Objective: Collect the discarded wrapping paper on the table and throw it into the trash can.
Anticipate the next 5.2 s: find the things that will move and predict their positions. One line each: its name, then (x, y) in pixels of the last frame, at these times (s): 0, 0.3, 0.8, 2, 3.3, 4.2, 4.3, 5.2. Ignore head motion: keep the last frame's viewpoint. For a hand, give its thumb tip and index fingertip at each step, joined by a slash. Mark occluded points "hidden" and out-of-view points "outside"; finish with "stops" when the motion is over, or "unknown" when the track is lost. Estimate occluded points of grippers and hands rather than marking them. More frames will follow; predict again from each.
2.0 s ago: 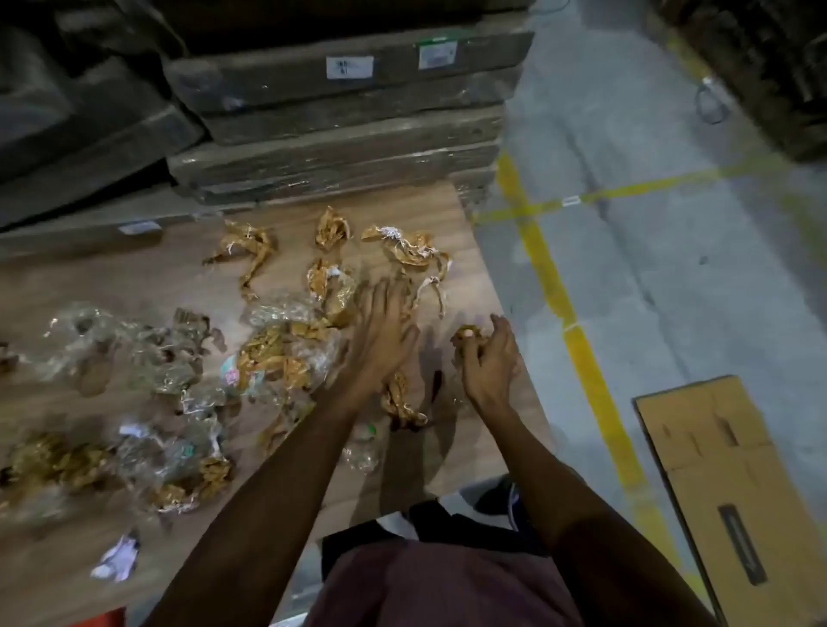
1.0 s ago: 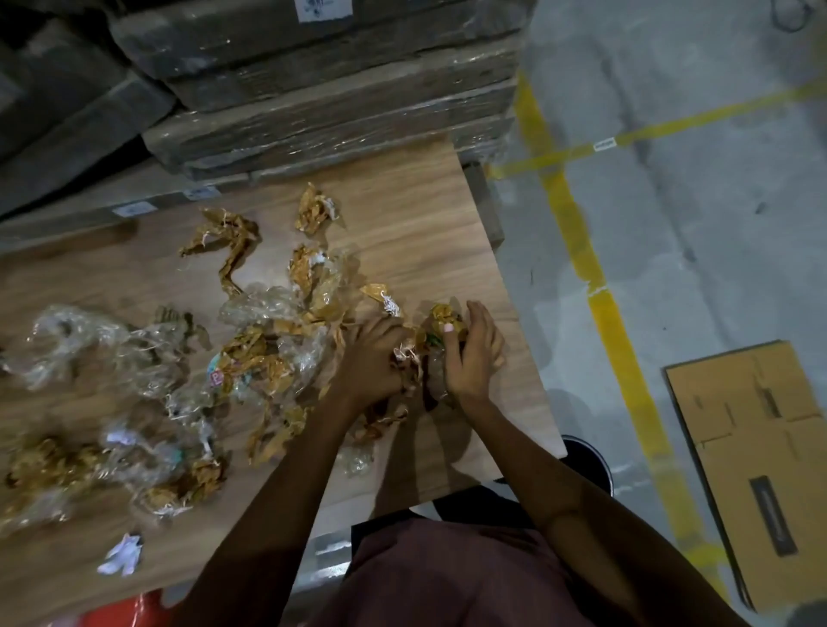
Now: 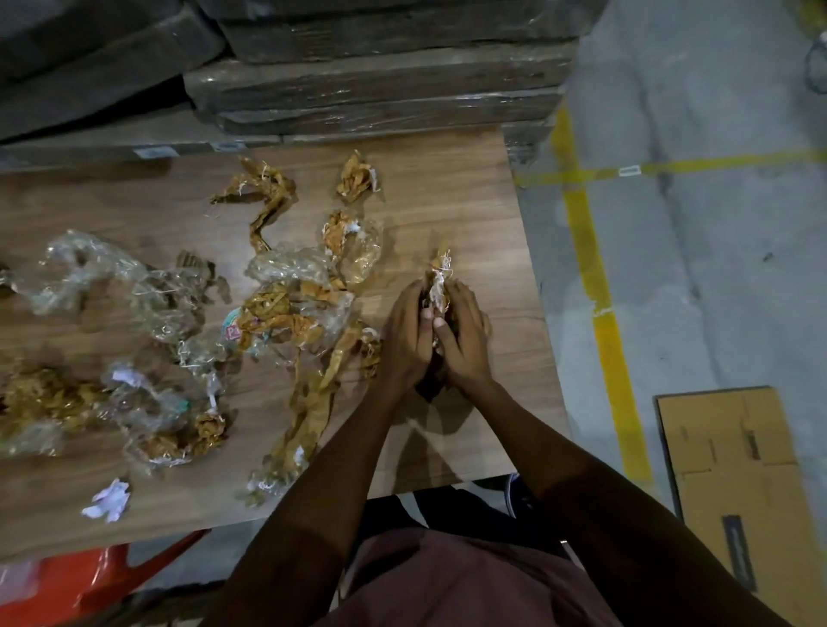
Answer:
brown wrapping scraps with white string: (439, 295) (453, 300) (428, 316) (373, 283) outside (677, 586) (641, 557) (549, 500)
left hand: (426, 305)/(420, 283) (430, 290)/(448, 283) (406, 344)/(397, 319) (351, 283)/(362, 242) outside/(804, 593) (692, 568)/(688, 565) (652, 539)/(644, 537) (540, 477)/(540, 474)
right hand: (440, 314)/(447, 282) (457, 303)/(455, 284) (441, 316)/(440, 302) (396, 287)/(400, 254) outside (693, 599)/(691, 580) (651, 570)/(646, 552) (585, 532)/(565, 515)

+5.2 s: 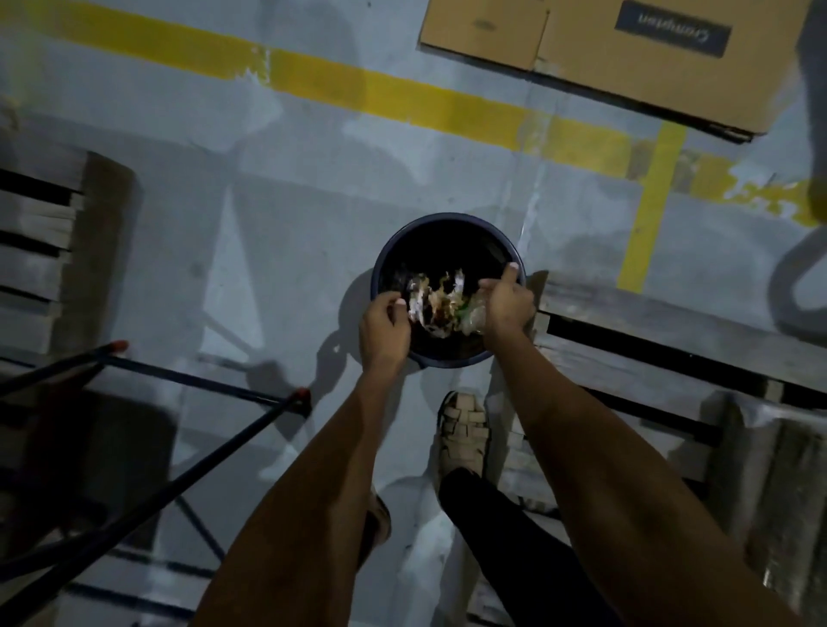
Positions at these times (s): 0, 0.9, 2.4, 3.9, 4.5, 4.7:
brown wrapping scraps with white string: (442, 305) (453, 324) hidden hidden hidden hidden
left hand: (398, 304)/(401, 299) (454, 322)/(428, 305) unknown
right hand: (512, 267)/(476, 287) (503, 308)/(491, 303) unknown

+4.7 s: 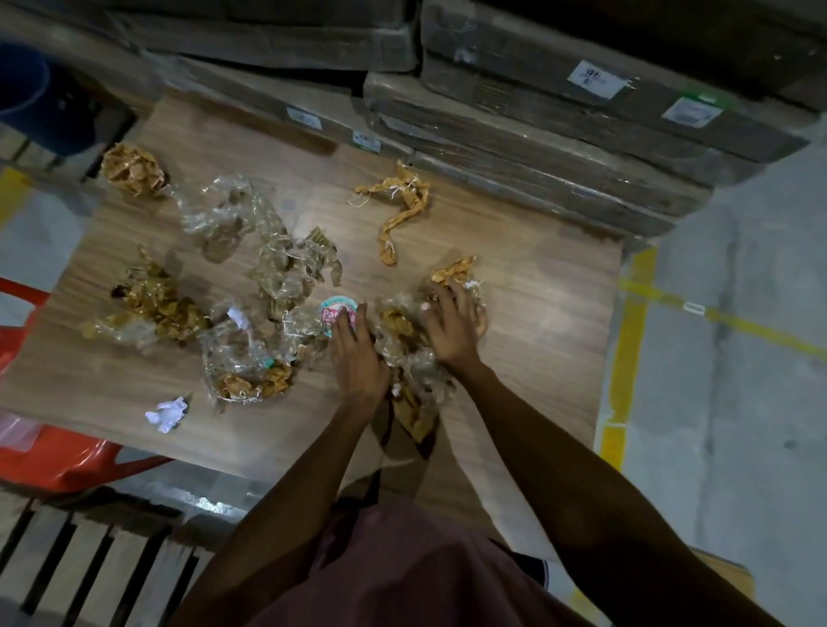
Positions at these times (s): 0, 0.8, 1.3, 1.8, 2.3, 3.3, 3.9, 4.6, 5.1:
brown and clear wrapping wad: (411, 346) (399, 367) (386, 346) (427, 399) (571, 572) outside (524, 588) (523, 596) (523, 596)
small crumpled brown tape piece: (456, 273) (446, 324) hidden hidden hidden hidden hidden hidden hidden
left hand: (373, 360)/(361, 306) (402, 416)/(371, 342) (381, 369)/(365, 325) (417, 414)/(429, 355) (554, 572)/(578, 517) outside/(578, 613) (523, 590)/(531, 578) outside (467, 527)/(480, 516)
right hand: (426, 306)/(428, 286) (440, 339)/(441, 319) (409, 355)/(413, 341) (462, 405)/(441, 375) (609, 598)/(591, 531) outside (530, 604)/(524, 603) outside (538, 584)/(543, 568)

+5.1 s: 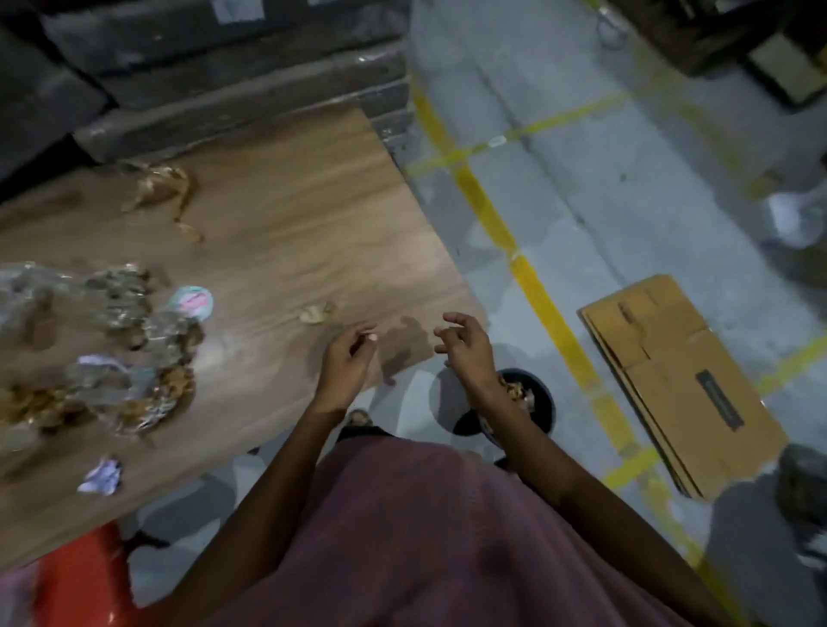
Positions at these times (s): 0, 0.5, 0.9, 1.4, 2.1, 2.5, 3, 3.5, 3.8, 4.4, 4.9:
clear plastic wad with brown tape: (136, 388) (136, 388) (136, 388) (136, 388) (134, 376) (148, 356) (154, 341) (172, 336) (148, 318) (172, 336) (200, 319)
crumpled clear plastic strip: (26, 297) (26, 297) (26, 297) (26, 297) (26, 297) (26, 297) (26, 297) (26, 297) (49, 272) (97, 304) hidden
crumpled white paper: (101, 477) (101, 477) (101, 477) (87, 486) (99, 431) (106, 400) (134, 399) stops
left hand: (373, 338)/(377, 325) (245, 335)/(246, 323) (174, 373)/(158, 353) (143, 415)/(83, 423) (116, 475)/(104, 421) (121, 410)/(110, 369) (143, 363)/(117, 321) (106, 300)/(60, 255) (65, 276)/(18, 258) (72, 280)/(75, 314) (131, 314)/(131, 325)
right hand: (444, 330)/(442, 320) (307, 327)/(309, 309) (228, 305)/(219, 300) (186, 363)/(208, 349) (106, 405)/(141, 341) (151, 374)/(172, 334) (191, 325)/(213, 297) (166, 386)/(187, 306) (150, 322)/(193, 272) (156, 395)/(181, 307) (175, 341)/(197, 292)

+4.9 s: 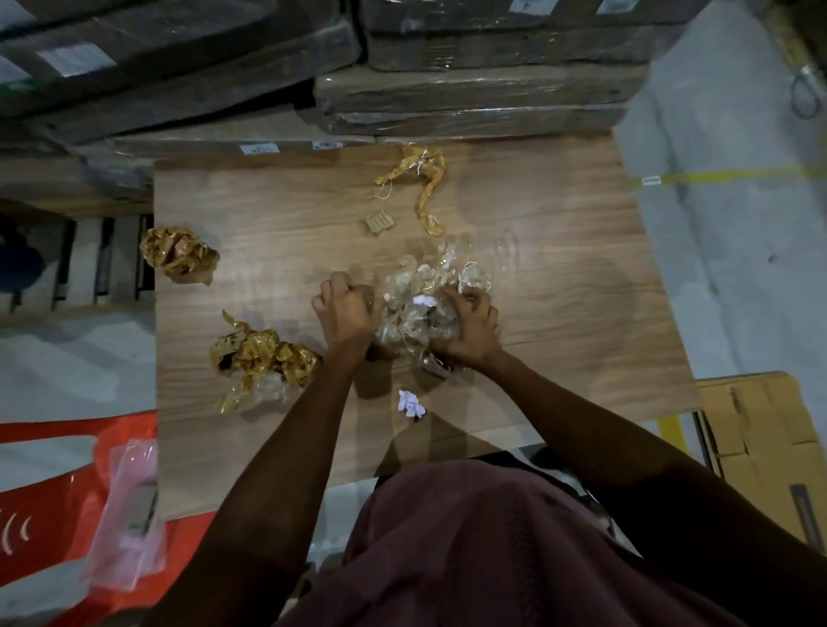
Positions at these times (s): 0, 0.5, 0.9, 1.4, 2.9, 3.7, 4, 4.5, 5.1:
clear plastic wad with brown tape: (424, 314) (435, 319) (435, 321) (453, 284) (732, 371) (776, 480) (702, 463) (640, 460) (653, 468)
left hand: (383, 297)/(370, 304) (384, 306)/(368, 273) (379, 302)/(386, 285) (421, 284)/(430, 276) (722, 337)/(713, 346) (765, 462)/(757, 469) (698, 448)/(693, 455) (648, 447)/(641, 439) (654, 427)/(649, 442)
right hand: (428, 341)/(443, 292) (480, 296)/(472, 289) (470, 299)/(495, 272) (431, 295)/(447, 276) (778, 368)/(756, 345) (796, 491)/(785, 479) (710, 476)/(705, 467) (645, 461)/(632, 460) (648, 474)/(659, 471)

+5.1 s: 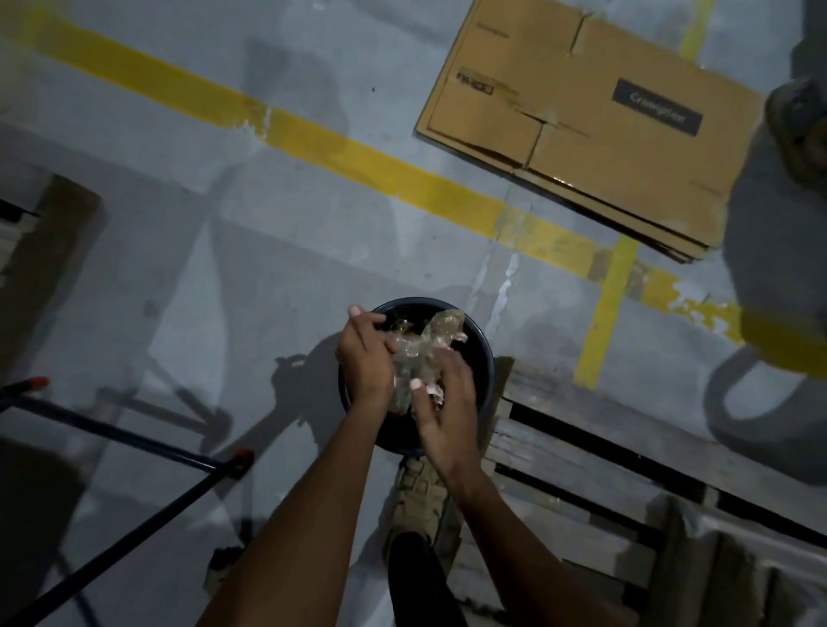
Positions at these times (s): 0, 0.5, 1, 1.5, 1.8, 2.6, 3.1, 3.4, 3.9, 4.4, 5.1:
clear plastic wad with brown tape: (420, 358) (415, 377) (415, 377) (415, 377) (415, 377) (415, 377) (415, 377) (415, 377) (415, 377) (415, 377) hidden
left hand: (349, 308)/(383, 322) (334, 384)/(350, 390) unknown
right hand: (420, 381)/(432, 349) (414, 410)/(418, 392) unknown

